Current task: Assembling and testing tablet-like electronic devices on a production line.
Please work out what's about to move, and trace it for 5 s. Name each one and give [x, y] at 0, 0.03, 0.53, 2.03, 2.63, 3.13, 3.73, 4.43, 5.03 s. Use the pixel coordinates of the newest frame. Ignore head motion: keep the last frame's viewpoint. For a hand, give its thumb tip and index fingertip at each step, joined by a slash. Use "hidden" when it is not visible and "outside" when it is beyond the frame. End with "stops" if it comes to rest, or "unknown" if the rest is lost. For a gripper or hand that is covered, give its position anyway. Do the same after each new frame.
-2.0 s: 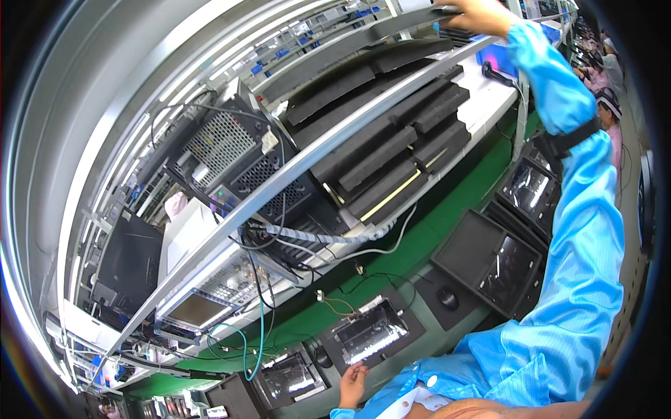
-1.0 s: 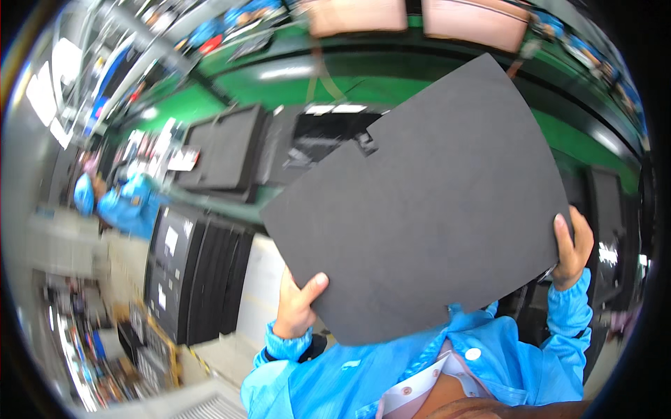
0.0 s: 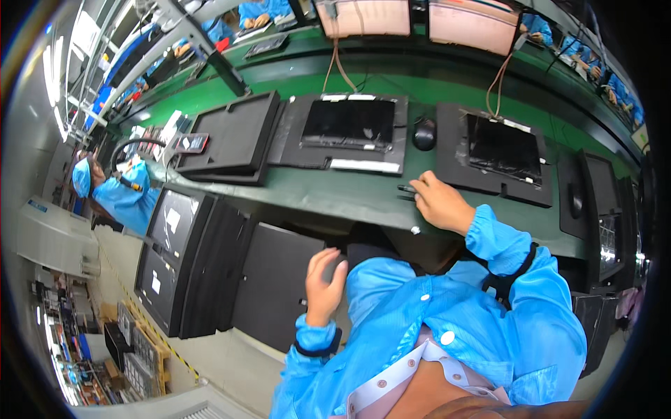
black tablet: [349, 124] [349, 124] [343, 128] [281, 255] stops
black tablet: [611, 237] [611, 237] [611, 237] [611, 237] [611, 237] [611, 237] [611, 237] [618, 236] [434, 187]
black USB cable: hidden hidden [389, 131] [363, 146] stops
left hand: [337, 269]/[326, 253] [353, 255]/[344, 236] [355, 165]/[346, 135] [309, 263]/[293, 252] [380, 188]/[365, 160] [378, 189]/[362, 164] [361, 181]/[349, 159] [411, 192]/[410, 178] [424, 231]/[420, 219]
right hand: [414, 202]/[411, 185] [415, 197]/[411, 179] [391, 135]/[393, 130] [413, 139]/[423, 119] [411, 142]/[418, 122] [409, 141]/[416, 122] [590, 209]/[593, 212] [632, 199]/[628, 207] [465, 80]/[456, 116]

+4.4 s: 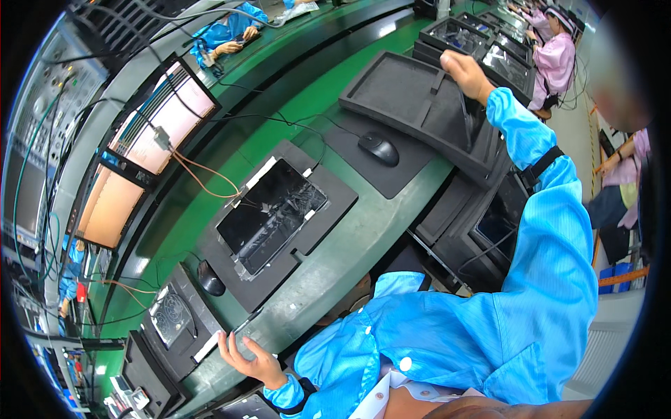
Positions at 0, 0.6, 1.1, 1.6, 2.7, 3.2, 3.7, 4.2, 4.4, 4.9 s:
black tablet: [467, 105] [241, 342] [272, 403] [279, 396] [266, 391] [185, 338] [181, 316] [177, 321] stops
black USB cable: [195, 332] [195, 332] [201, 344] [232, 387] [236, 361] [192, 305] [194, 301] [195, 297] stops
left hand: [242, 342]/[229, 336] [268, 369]/[262, 358] outside/[269, 416] outside [266, 409]/[265, 403] [189, 362]/[168, 361] [202, 339]/[171, 335] [196, 339]/[171, 339] [190, 345]/[182, 346] [306, 237]/[277, 219]
right hand: [443, 58]/[446, 68] [156, 272]/[188, 290] [207, 345]/[203, 340] [248, 386]/[237, 391] [224, 370]/[220, 358] [200, 313]/[202, 319] [203, 310]/[211, 289] [212, 324]/[196, 299] [275, 253]/[270, 240] [319, 174]/[313, 165]

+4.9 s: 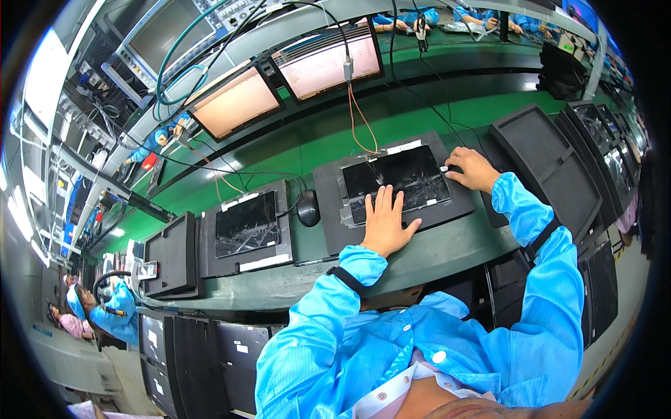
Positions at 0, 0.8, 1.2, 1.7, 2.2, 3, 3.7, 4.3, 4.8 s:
black tablet: [396, 183] [275, 255] [266, 395] [255, 397] [255, 397] [255, 397] [255, 397] hidden hidden
black cable with white plug: [445, 169] hidden hidden hidden [423, 222] stops
left hand: [416, 220]/[400, 191] [285, 300]/[277, 291] [259, 405]/[261, 402] [288, 329]/[280, 324] [350, 275]/[348, 273] [357, 269]/[354, 266] [361, 266]/[356, 264] [355, 271]/[351, 271] [357, 268]/[352, 268]
right hand: [450, 175]/[448, 166] [428, 154]/[409, 133] [384, 211]/[374, 205] unknown

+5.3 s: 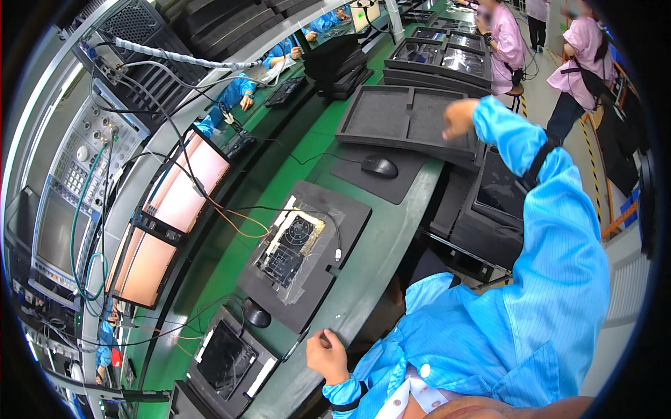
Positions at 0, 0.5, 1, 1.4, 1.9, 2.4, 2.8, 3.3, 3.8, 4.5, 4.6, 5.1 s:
black two-slot foam tray: [409, 117] [411, 108] [502, 103] [517, 82] [517, 82] [517, 82] [517, 82] [517, 82] hidden hidden hidden hidden
stack of black foam trays: [236, 23] [236, 23] [236, 23] [236, 23] [245, 17] [281, 24] outside outside [503, 0] outside [511, 42] [515, 33]
left hand: [327, 332]/[325, 334] [329, 335]/[326, 337] [363, 332]/[362, 324] [286, 139]/[256, 125] [213, 44]/[206, 66] [166, 46]/[185, 56] outside outside outside/[447, 1] [481, 27]/[456, 28] [458, 57]/[443, 50] [342, 293]/[342, 292]
right hand: [443, 136]/[451, 125] [455, 140]/[454, 126] [503, 138]/[505, 122] [329, 7]/[339, 5] outside/[320, 12] outside outside/[357, 5] unknown

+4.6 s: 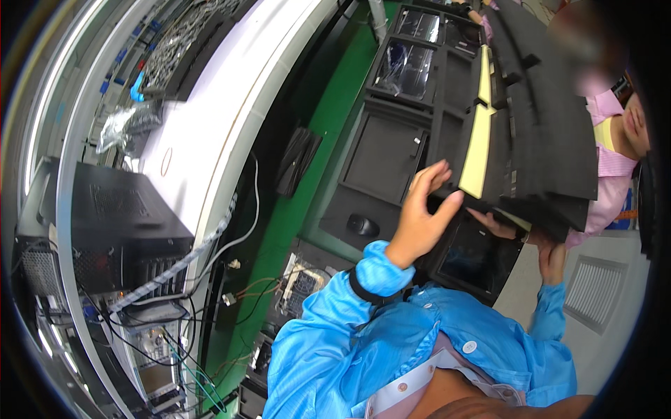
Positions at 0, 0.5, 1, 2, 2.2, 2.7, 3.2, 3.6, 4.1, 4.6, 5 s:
black tablet: [432, 184] [432, 184] [432, 184] [438, 176] [438, 189] [353, 343] [337, 368] [353, 360] [360, 355] [363, 361] [336, 348]
black cable with white plug: [335, 303] [335, 303] [335, 303] [335, 303] [335, 303] [335, 310] [335, 317] [341, 372] [347, 371] [347, 383] [320, 359]
left hand: [456, 198]/[443, 166] [341, 321]/[340, 316] [352, 333]/[348, 330] [339, 339]/[338, 337] [340, 335]/[339, 332] [379, 337]/[365, 333] [342, 376]/[335, 370] [355, 373]/[352, 371] [363, 371]/[359, 367] [367, 371]/[361, 365] [333, 355]/[323, 345]
right hand: [561, 232]/[551, 224] [407, 230]/[409, 220] [325, 266]/[319, 255] [412, 207]/[406, 193] [407, 169]/[415, 163] [297, 328]/[310, 322] [341, 305]/[335, 303] [348, 354]/[342, 355] [358, 349]/[354, 350] [357, 354]/[351, 358] [344, 328]/[334, 321]

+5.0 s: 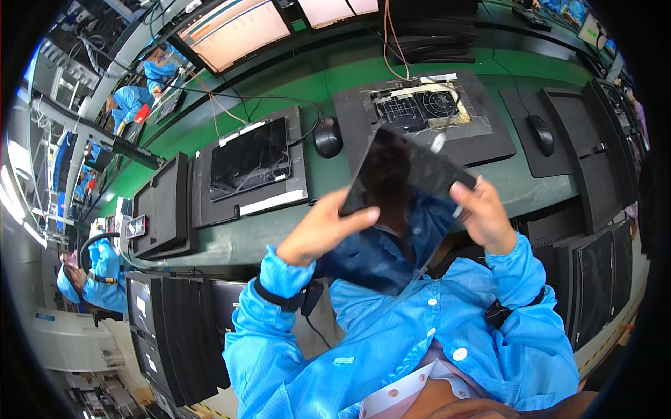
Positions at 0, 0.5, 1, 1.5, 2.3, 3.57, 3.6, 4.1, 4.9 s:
black tablet: [250, 159] [250, 159] [250, 159] [250, 159] [250, 159] [235, 177] [230, 174] [273, 164] [612, 277]
black tablet: [396, 209] [435, 120] [428, 124] [425, 120] [432, 123] [414, 110] stops
black cable with white plug: [438, 142] [491, 102] [485, 110] [470, 101] stops
left hand: [376, 216]/[375, 190] [412, 176]/[376, 112] [401, 169]/[380, 120] [402, 165]/[379, 122] [418, 166]/[389, 119] [231, 204]/[238, 198] [220, 205]/[232, 201] [275, 208]/[280, 193] [560, 216]/[548, 209]
right hand: [456, 186]/[442, 169] [490, 120]/[482, 120] [486, 148]/[484, 126] [474, 139]/[472, 116] [417, 96]/[413, 85] [272, 155]/[271, 145] [255, 160]/[253, 150] [315, 144]/[327, 106] [627, 275]/[619, 281]

